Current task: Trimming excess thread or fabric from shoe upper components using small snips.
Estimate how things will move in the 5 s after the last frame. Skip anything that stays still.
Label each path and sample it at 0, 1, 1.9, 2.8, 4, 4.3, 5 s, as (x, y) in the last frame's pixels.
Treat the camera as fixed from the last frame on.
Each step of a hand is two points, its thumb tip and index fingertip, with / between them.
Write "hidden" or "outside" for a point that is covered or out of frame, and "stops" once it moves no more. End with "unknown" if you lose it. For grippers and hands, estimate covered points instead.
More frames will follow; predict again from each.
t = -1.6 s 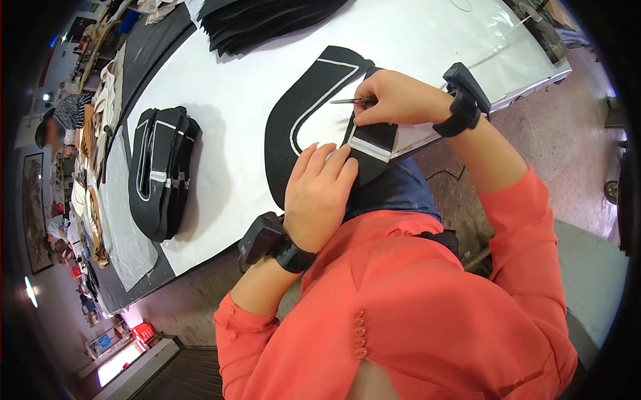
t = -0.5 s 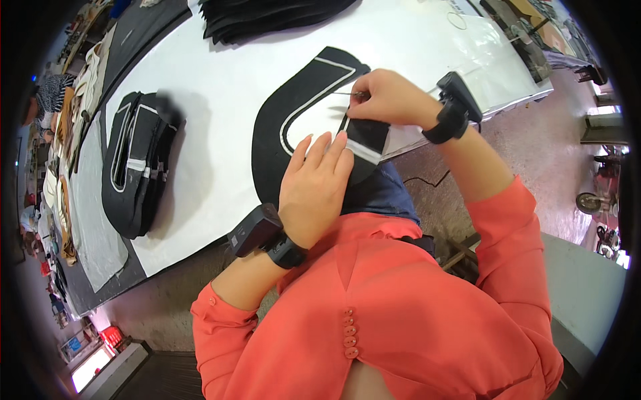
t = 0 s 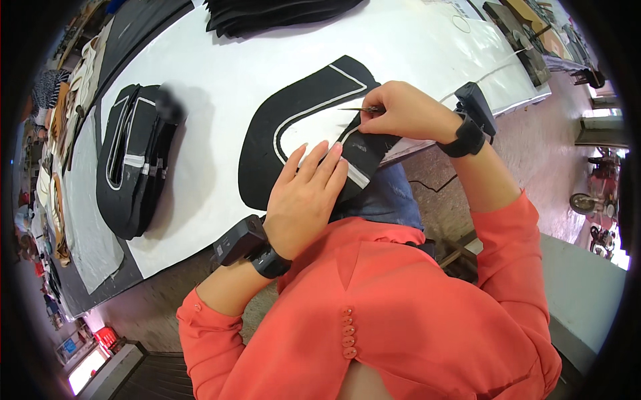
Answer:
small thread snips: (365, 109) (372, 101) (374, 90) (408, 118) (403, 113) (391, 98) (333, 155)
black U-shaped shoe upper: (270, 114) (270, 117) (273, 112) (277, 109) (267, 103) (264, 107) (256, 114)
thin white tape strip: (491, 74) (483, 74) (483, 71) (482, 78) (487, 51) stops
left hand: (327, 182)/(339, 162) (340, 166)/(348, 157) (351, 140)/(358, 133) (352, 133)/(366, 120) (349, 127)/(376, 111) (335, 132)/(366, 105) (232, 175)/(230, 160)
right hand: (366, 128)/(373, 122) (369, 116)/(373, 113) (374, 107)/(382, 105) (411, 114)/(409, 107) (397, 108)/(411, 116) (397, 95)/(396, 108) (333, 166)/(332, 153)

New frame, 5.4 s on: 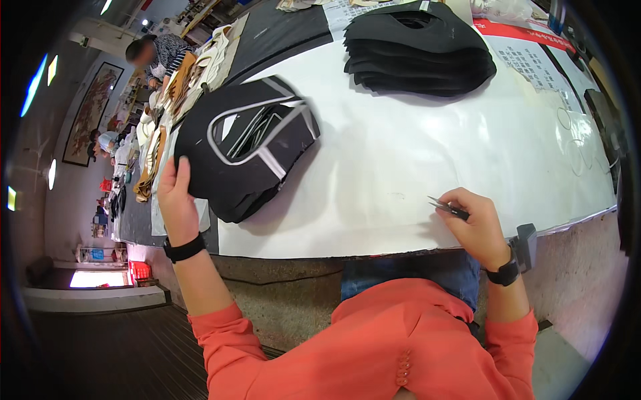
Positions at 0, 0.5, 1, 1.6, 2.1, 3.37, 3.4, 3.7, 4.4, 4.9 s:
small thread snips: (450, 208) (469, 201) (457, 203) (449, 204) (480, 196) (529, 119) (519, 119) (406, 147) (372, 152) (395, 184)
black U-shaped shoe upper: (225, 105) (255, 155) stops
black U-shaped shoe upper: (416, 28) (416, 28) (453, 31) (442, 32) (454, 76) (461, 198) (463, 197) (456, 231) (434, 225) (436, 223)
thin white tape strip: (578, 145) (578, 145) (578, 145) (578, 145) (578, 145) (509, 127) (495, 136) (397, 159) (540, 163) (542, 168)
left hand: (181, 159)/(186, 147) (209, 159)/(206, 151) (388, 51)/(378, 43) (400, 17)/(395, 9) (398, 137)/(418, 127) (396, 258)/(409, 230) (400, 258)/(413, 232) (429, 260)/(438, 233) (389, 235)/(387, 208) (390, 236)/(382, 211)
right hand: (443, 212)/(444, 204) (459, 204)/(461, 200) (453, 210)/(452, 198) (448, 208)/(448, 200) (467, 189)/(469, 190) (531, 125)/(531, 121) (520, 123)/(521, 119) (413, 154)/(418, 142) (372, 163)/(372, 157) (405, 194)/(408, 190)

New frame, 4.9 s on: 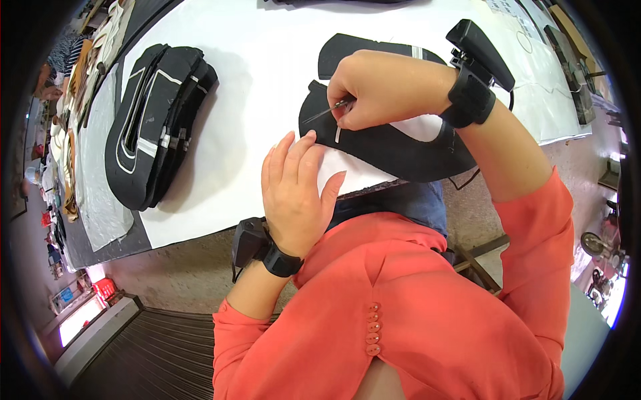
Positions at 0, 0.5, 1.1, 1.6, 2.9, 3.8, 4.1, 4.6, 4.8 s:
small thread snips: (333, 108) (321, 117) (317, 73) (333, 82) (382, 144) (414, 124) (414, 103) (412, 113) (420, 115)
black U-shaped shoe upper: (396, 150) (394, 149) (394, 149) (394, 148) (451, 100) (424, 72) (419, 67) stops
thin white tape strip: (531, 86) (531, 85) (531, 82) (531, 77) (524, 119) (557, 102) (561, 103) (552, 106) (553, 104)
left hand: (336, 173)/(321, 145) (334, 174)/(324, 144) (331, 168)/(330, 144) (317, 136)/(329, 122) (323, 129)/(338, 102) (371, 169)/(376, 147) (371, 167)/(376, 147) (387, 164)/(398, 148) (390, 163)/(403, 150)
right hand: (347, 118)/(350, 114) (344, 122)/(342, 120) (331, 84)/(332, 75) (340, 90)/(340, 74) (391, 142)/(381, 130) (413, 135)/(420, 135) (412, 119)/(416, 119) (411, 127)/(420, 122) (420, 125)/(424, 118)

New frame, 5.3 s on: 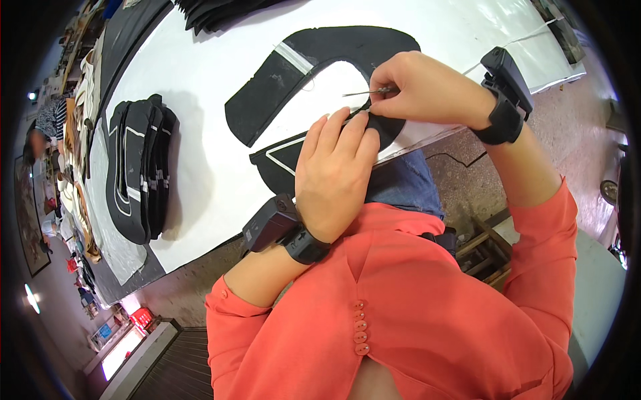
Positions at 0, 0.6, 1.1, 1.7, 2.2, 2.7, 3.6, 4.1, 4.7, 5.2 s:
small thread snips: (375, 91) (371, 77) (367, 94) (369, 97) (369, 98) (369, 110) (375, 89) (371, 84) (376, 83) (370, 79)
black U-shaped shoe upper: (356, 48) (355, 48) (353, 57) (368, 63) (387, 140) (384, 154) (391, 139) (394, 135) stops
left hand: (363, 151)/(368, 132) (367, 137)/(379, 119) (358, 155)/(371, 136) (351, 157)/(362, 144) (354, 159)/(367, 146) (344, 166)/(356, 155) (351, 159)/(365, 148) (355, 154)/(370, 142) (361, 152)/(374, 139) (357, 156)/(372, 140)
right hand: (378, 105)/(385, 97) (383, 92)/(389, 83) (379, 110)/(387, 101) (381, 114)/(387, 104) (380, 114)/(388, 104) (378, 126)/(386, 120) (383, 108)/(390, 99) (382, 102)/(388, 92) (385, 103)/(394, 94) (379, 99)/(388, 90)

